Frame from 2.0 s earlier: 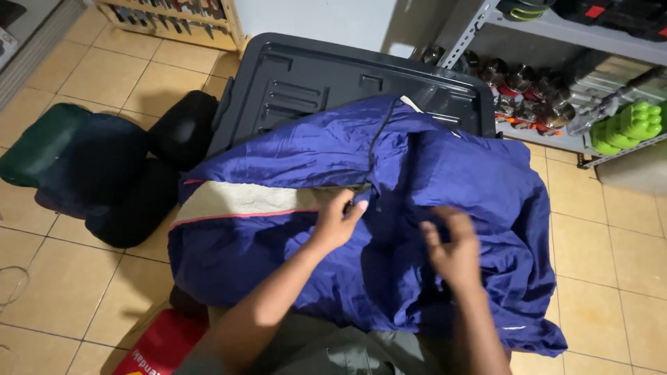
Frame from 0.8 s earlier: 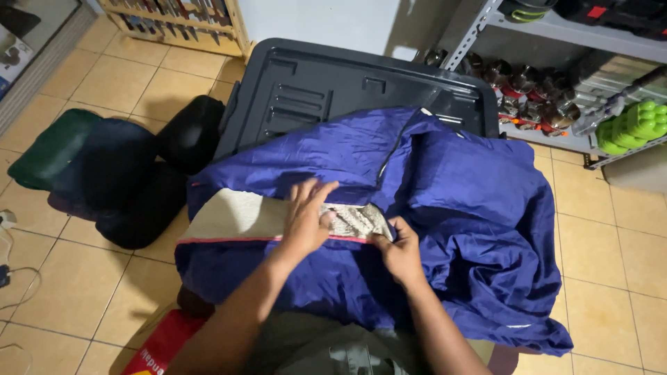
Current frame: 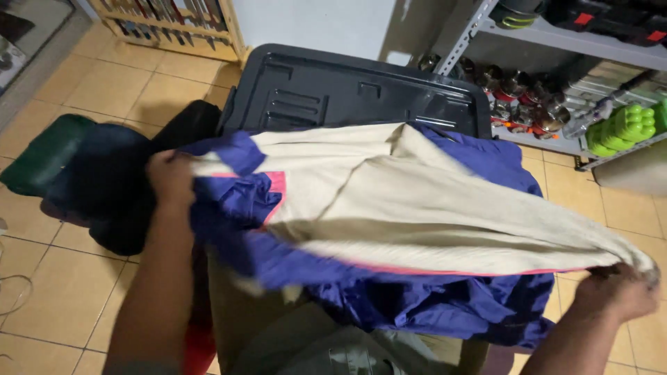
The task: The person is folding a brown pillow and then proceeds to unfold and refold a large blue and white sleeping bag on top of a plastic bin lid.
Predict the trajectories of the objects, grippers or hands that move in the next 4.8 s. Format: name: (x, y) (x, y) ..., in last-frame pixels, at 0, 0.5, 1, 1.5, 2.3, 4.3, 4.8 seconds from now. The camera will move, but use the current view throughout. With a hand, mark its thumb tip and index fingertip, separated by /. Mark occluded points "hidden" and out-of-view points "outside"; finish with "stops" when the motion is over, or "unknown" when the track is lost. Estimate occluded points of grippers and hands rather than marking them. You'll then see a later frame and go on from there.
blue sleeping bag with white fleece lining: (380, 224) (389, 223) (380, 209) (369, 209) (345, 214) (354, 189) (330, 235)
left hand: (184, 161)/(185, 158) (279, 206)/(276, 174) (227, 197)/(231, 187) (249, 187)/(237, 181) (46, 230)/(13, 240) (60, 157)/(45, 136) (145, 248)/(152, 233)
right hand: (614, 262)/(609, 258) (450, 219)/(477, 193) (455, 220)/(469, 212) (462, 232)/(481, 228) (505, 230)/(502, 241) unknown

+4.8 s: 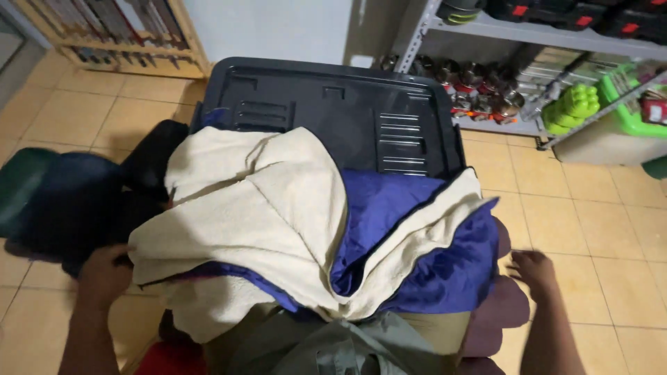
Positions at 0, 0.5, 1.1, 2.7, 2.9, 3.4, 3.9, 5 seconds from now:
blue sleeping bag with white fleece lining: (313, 234) (308, 237) (325, 249) (339, 230) (335, 228) (343, 236) (331, 233) (331, 236)
left hand: (127, 269)/(133, 253) (231, 243)/(215, 224) (196, 288)/(189, 283) (348, 226)/(350, 202) (346, 265)/(355, 255) (347, 334)/(355, 314) (181, 222)/(184, 237) (308, 253)/(303, 239)
right hand: (513, 256)/(512, 258) (436, 246)/(445, 244) (504, 359)/(501, 361) (432, 289)/(427, 269) (432, 275)/(426, 263) (384, 278)/(371, 267) (483, 274)/(494, 270) (508, 297)/(514, 291)

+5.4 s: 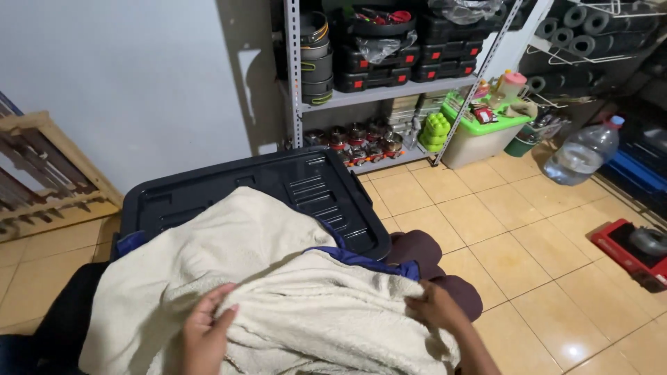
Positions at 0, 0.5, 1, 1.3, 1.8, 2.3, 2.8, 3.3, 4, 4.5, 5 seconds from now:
blue sleeping bag with white fleece lining: (266, 297) (265, 261) (297, 251) (329, 242) (342, 241) (378, 275) (321, 283) (290, 283) (277, 305) (276, 310) (266, 308)
left hand: (235, 312)/(232, 289) (278, 273)/(261, 242) (265, 266)/(264, 263) (290, 197)/(287, 197) (316, 236)/(313, 239) (306, 220)/(307, 216) (363, 328)/(353, 303) (294, 273)/(301, 260) (204, 334)/(202, 331) (248, 311)/(236, 298) (304, 290)/(316, 264)
right hand: (409, 301)/(413, 291) (350, 260)/(353, 240) (391, 286)/(391, 289) (351, 304)/(358, 263) (346, 308)/(346, 299) (491, 326)/(500, 296) (402, 317)/(405, 290) (368, 275)/(369, 254) (436, 304)/(438, 297) (347, 270)/(351, 261) (377, 311)/(377, 281)

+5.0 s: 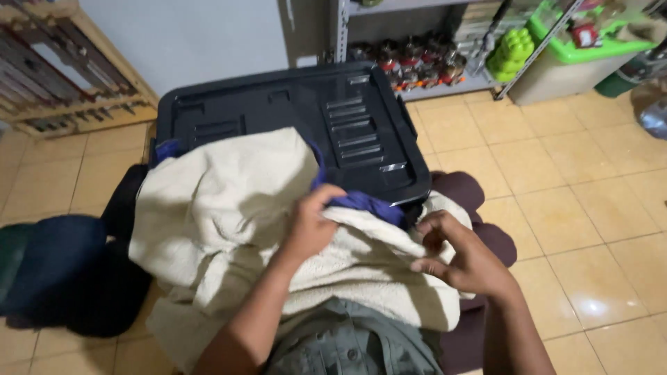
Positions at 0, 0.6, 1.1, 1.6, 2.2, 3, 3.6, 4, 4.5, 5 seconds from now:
blue sleeping bag with white fleece lining: (292, 240) (296, 247) (292, 249) (316, 239) (314, 231) (286, 240) (312, 224) (305, 236) (315, 231) (313, 229)
left hand: (334, 227)/(351, 202) (328, 246)/(336, 214) (289, 206)/(295, 195) (190, 174)/(192, 169) (233, 235)/(212, 227) (169, 286)/(154, 297) (215, 296)/(193, 278) (211, 276)/(200, 270) (151, 332)/(141, 335) (237, 224)/(232, 215)
right hand: (413, 265)/(419, 233) (377, 226)/(385, 218) (414, 223)/(416, 201) (479, 190)/(476, 170) (479, 166)/(497, 153) (348, 215)/(358, 186) (461, 162)/(460, 163) (382, 231)/(384, 202) (463, 185)/(483, 169) (375, 225)/(383, 215)

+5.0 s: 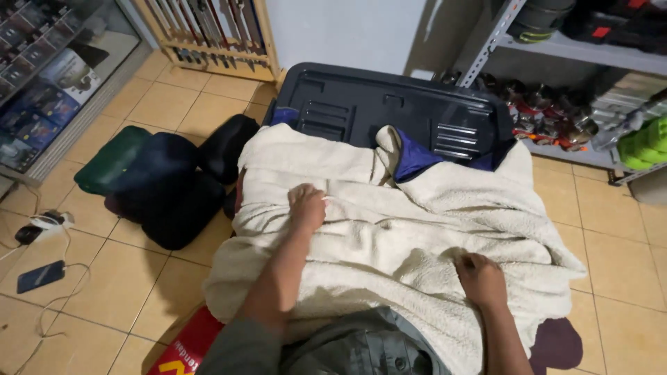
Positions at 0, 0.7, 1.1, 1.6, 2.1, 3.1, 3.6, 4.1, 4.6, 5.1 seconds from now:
blue sleeping bag with white fleece lining: (391, 240) (398, 251) (416, 260) (435, 275) (418, 270) (447, 280) (449, 274) (443, 272) (444, 276) (438, 269)
left hand: (324, 204)/(321, 194) (397, 282)/(397, 278) (403, 256)/(404, 251) (442, 219)/(441, 242) (444, 269)/(451, 286) (471, 308)/(470, 315) (464, 286)/(460, 300) (466, 289)/(463, 295) (437, 250)/(435, 256) (422, 216)/(426, 219)
right hand: (453, 264)/(463, 258) (412, 248)/(406, 246) (478, 296)/(476, 289) (499, 301)/(537, 271) (499, 290)/(484, 261) (475, 321)/(482, 303) (522, 312)/(518, 323) (466, 316)/(478, 282) (536, 293)/(564, 276) (498, 260)/(525, 248)

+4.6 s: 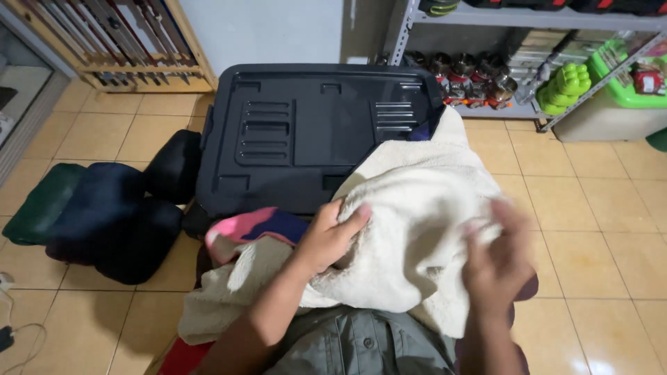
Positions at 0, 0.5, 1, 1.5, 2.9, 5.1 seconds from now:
blue sleeping bag with white fleece lining: (380, 240) (373, 235) (379, 231) (380, 230) (383, 236) (364, 230)
left hand: (369, 217)/(370, 223) (347, 187)/(355, 190) (341, 240)/(329, 221) (339, 207)/(347, 207) (372, 246)/(377, 233) (268, 154)/(264, 141)
right hand: (461, 234)/(479, 212) (432, 214)/(453, 196) (465, 211)/(479, 199) (405, 247)/(416, 218) (401, 237)/(419, 230) (432, 259)/(423, 241)

